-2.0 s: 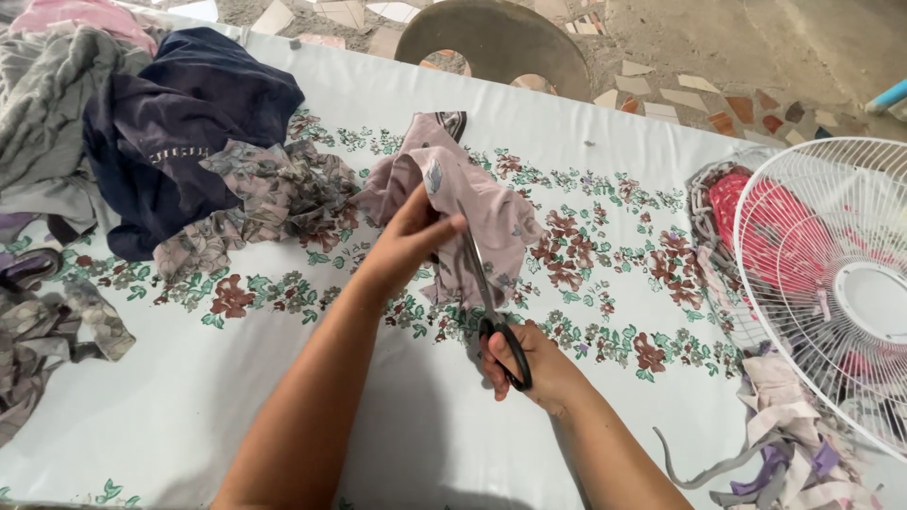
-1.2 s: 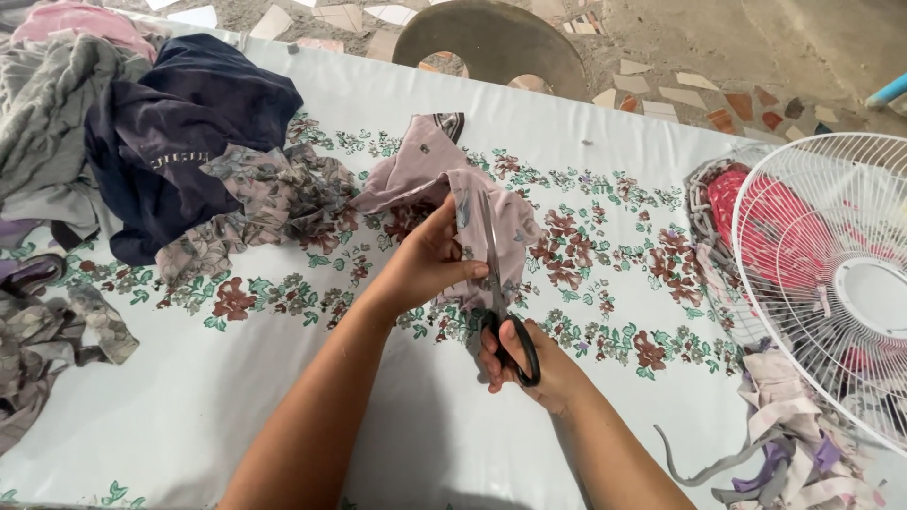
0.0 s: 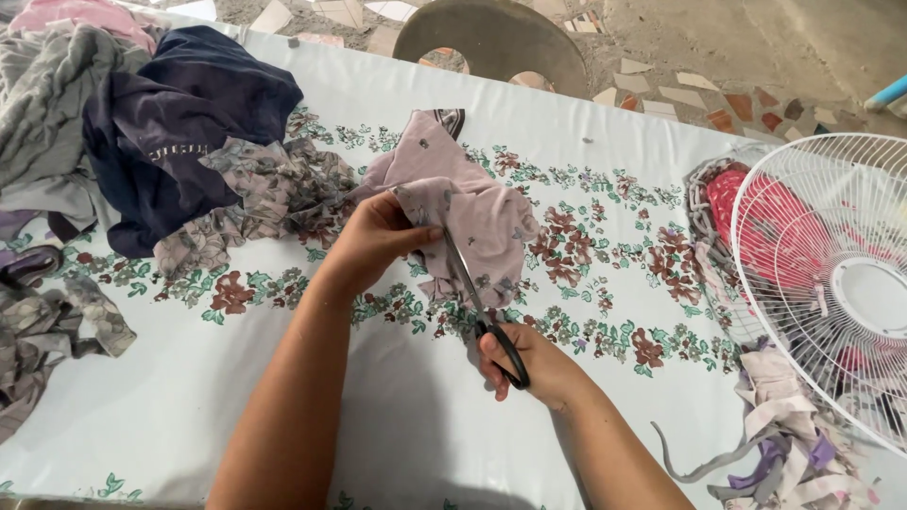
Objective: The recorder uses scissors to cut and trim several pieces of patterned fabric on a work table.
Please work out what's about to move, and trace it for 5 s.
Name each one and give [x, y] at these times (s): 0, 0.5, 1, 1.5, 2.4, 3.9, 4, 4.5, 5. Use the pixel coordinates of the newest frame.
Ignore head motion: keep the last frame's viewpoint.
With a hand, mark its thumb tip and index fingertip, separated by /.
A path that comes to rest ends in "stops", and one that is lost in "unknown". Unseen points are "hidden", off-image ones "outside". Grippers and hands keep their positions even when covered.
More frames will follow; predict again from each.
left hand: [452, 235]/[433, 220] [453, 258]/[448, 229] [458, 267]/[450, 233] [479, 287]/[455, 247] [450, 267]/[445, 234] [467, 298]/[463, 209] [473, 294]/[467, 205] [433, 222]/[433, 180] [403, 190]/[423, 182]
right hand: [478, 332]/[492, 365] [497, 329]/[496, 365] [497, 327]/[498, 364] [499, 325]/[497, 363] [492, 331]/[489, 365] [496, 326]/[495, 365] [494, 325]/[496, 363] [485, 338]/[491, 369] [480, 336]/[489, 369]

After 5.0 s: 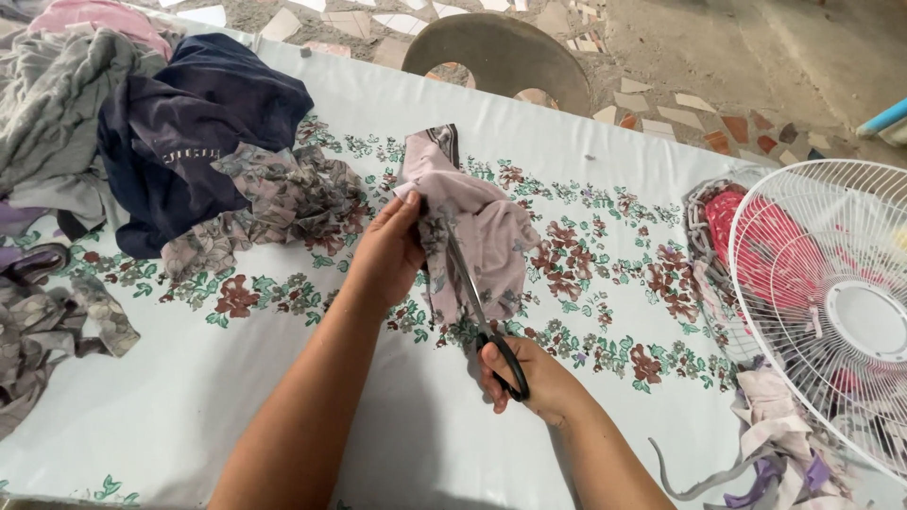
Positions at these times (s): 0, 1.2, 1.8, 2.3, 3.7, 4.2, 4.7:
black-handled scissors: [482, 320] [482, 320] [482, 322] [483, 328] [489, 325] [504, 316] [572, 281]
pink patterned garment with dark trim: [469, 228] [466, 228] [465, 228] [463, 233] [469, 239] [456, 238] [493, 325]
left hand: [411, 198]/[431, 190] [416, 203]/[434, 197] [436, 241]/[438, 207] [431, 249]/[438, 217] [451, 295]/[470, 241] [403, 203]/[422, 200] [506, 353]/[482, 358]
right hand: [484, 344]/[491, 377] [484, 344]/[493, 378] [483, 345]/[491, 377] [501, 351]/[489, 380] [502, 341]/[495, 380] [505, 341]/[498, 365] [579, 300]/[571, 306]

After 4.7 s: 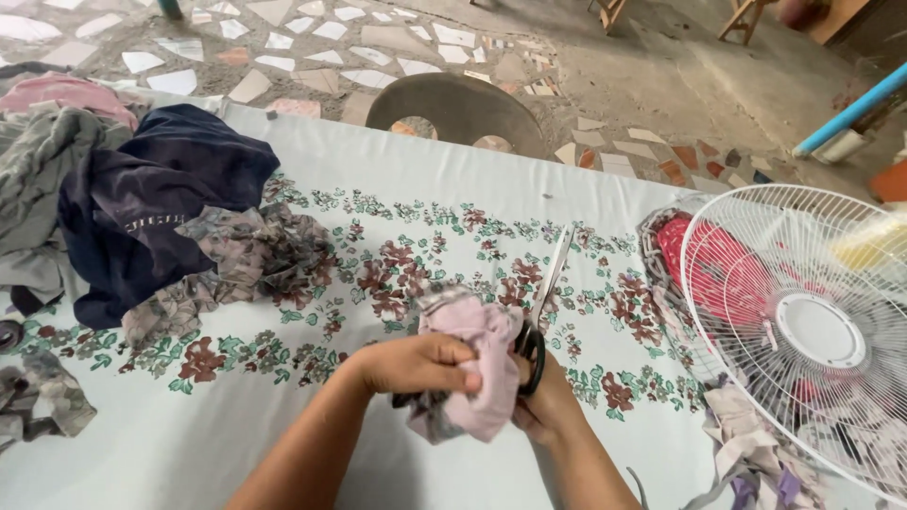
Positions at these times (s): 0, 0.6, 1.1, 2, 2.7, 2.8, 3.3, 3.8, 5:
black-handled scissors: [539, 312] [576, 306] [546, 310] [592, 315] [497, 333] [494, 332] [488, 347] [484, 348] [476, 356]
pink patterned garment with dark trim: [465, 363] [476, 287] [456, 294] [475, 329] [472, 282] [474, 291] [481, 298] stops
left hand: [478, 390]/[455, 397] [403, 263]/[425, 247] [354, 243]/[425, 232] [435, 304]/[463, 307] [430, 215]/[453, 197] [422, 229]/[440, 211] [445, 257]/[453, 231] [423, 249]/[439, 238] [412, 238]/[433, 240]
right hand: [547, 330]/[541, 336] [528, 330]/[531, 329] [505, 337]/[511, 336] [531, 336]/[543, 325] [490, 355]/[474, 371] [489, 359]/[474, 373] [478, 369]/[471, 386] [488, 363]/[464, 386] [479, 381]/[465, 399]

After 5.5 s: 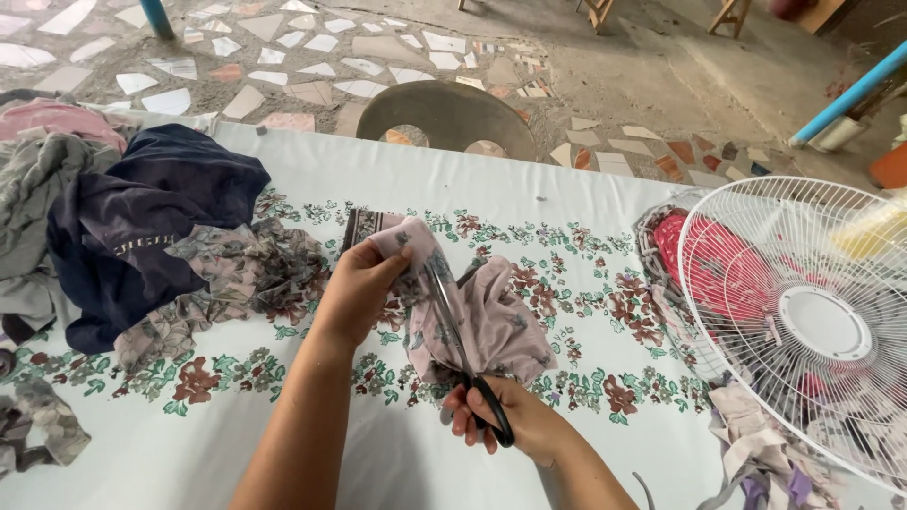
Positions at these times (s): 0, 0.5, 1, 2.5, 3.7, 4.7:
black-handled scissors: [463, 361] [461, 361] [470, 359] [477, 349] [477, 355] [472, 361]
left hand: [405, 252]/[413, 244] [410, 269]/[409, 243] [391, 255]/[407, 242] [435, 304]/[440, 266] [453, 311]/[443, 286] [431, 310]/[426, 290]
right hand: [469, 386]/[452, 405] [470, 393]/[451, 409] [486, 384]/[456, 403] [506, 381]/[470, 404] [491, 384]/[483, 415] [495, 388]/[480, 421]

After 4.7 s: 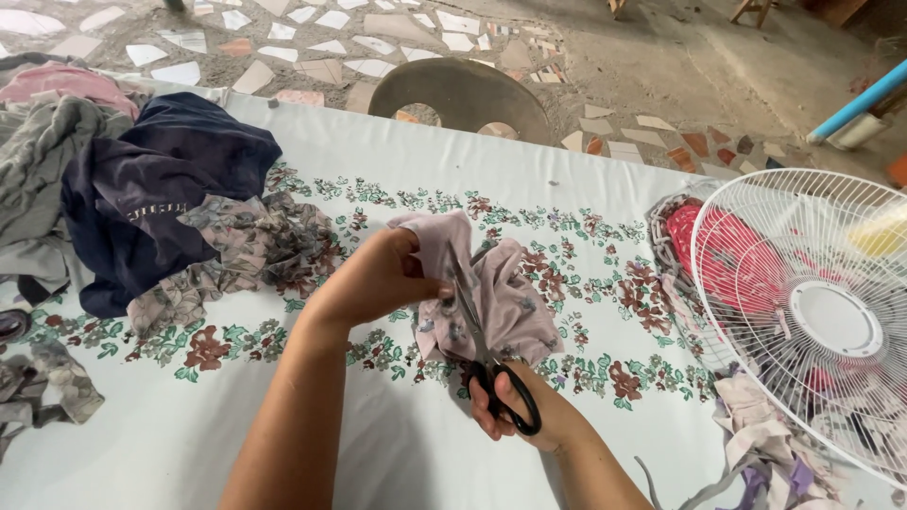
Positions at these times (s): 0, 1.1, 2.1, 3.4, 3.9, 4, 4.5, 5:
black-handled scissors: [480, 347] [485, 347] [483, 346] [504, 333] [515, 323] [514, 321] [513, 322] [554, 295]
pink patterned garment with dark trim: [479, 293] [481, 294] [480, 293] [493, 307] [491, 299] [490, 300] [492, 301] [479, 296]
left hand: [441, 295]/[436, 275] [463, 308]/[436, 279] [446, 254]/[444, 263] [490, 311]/[501, 264] [490, 337]/[510, 276] [491, 337]/[508, 281] [481, 343]/[486, 304] [415, 280]/[445, 267]
right hand: [503, 374]/[487, 407] [513, 384]/[480, 402] [491, 381]/[487, 403] [511, 365]/[489, 388] [545, 353]/[482, 367] [539, 354]/[485, 371] [536, 357]/[486, 367] [534, 312]/[520, 332]

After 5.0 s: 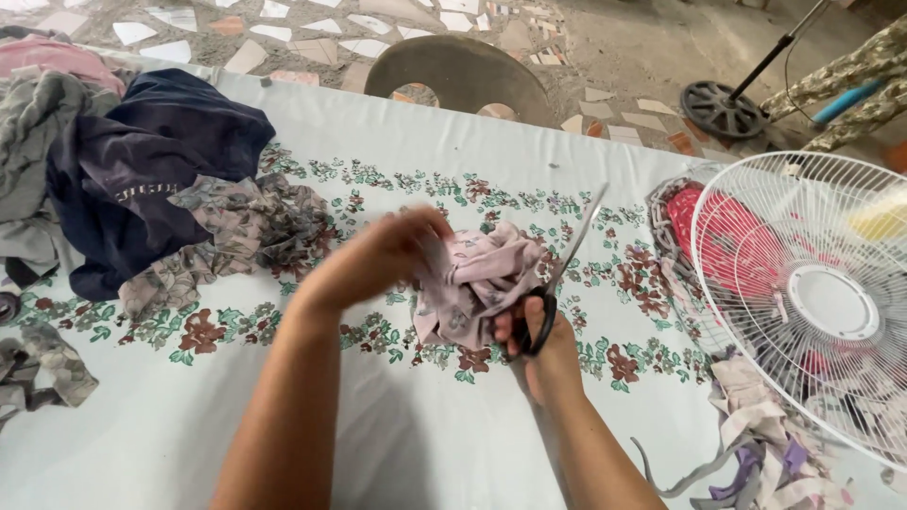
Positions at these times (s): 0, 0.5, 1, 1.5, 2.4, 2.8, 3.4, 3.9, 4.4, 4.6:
black-handled scissors: [554, 280] [531, 305] [655, 295] [598, 296] [570, 272] [623, 274] [598, 276] [590, 276] [567, 280] [553, 283]
pink patterned garment with dark trim: [479, 280] [479, 275] [567, 279] [477, 335] [462, 265] [461, 275] [468, 358] [477, 372] [418, 212] [417, 209]
cut strip of pink patterned fabric: hidden [465, 324] [281, 238] [234, 241] stops
left hand: [414, 264]/[445, 251] [466, 359]/[445, 323] [257, 225]/[235, 215] [461, 325]/[462, 289] [476, 342]/[486, 299] [358, 242]/[379, 236] [502, 359]/[475, 361] [508, 297]/[506, 292] [433, 238]/[422, 232] [421, 252]/[411, 219]
right hand: [534, 297]/[519, 318] [480, 326]/[517, 309] [551, 301]/[537, 284] [539, 314]/[553, 306] [526, 311]/[560, 298] [563, 285]/[584, 288] [540, 300]/[569, 293] [542, 298]/[566, 302] [517, 306]/[542, 307] [507, 311]/[530, 308]

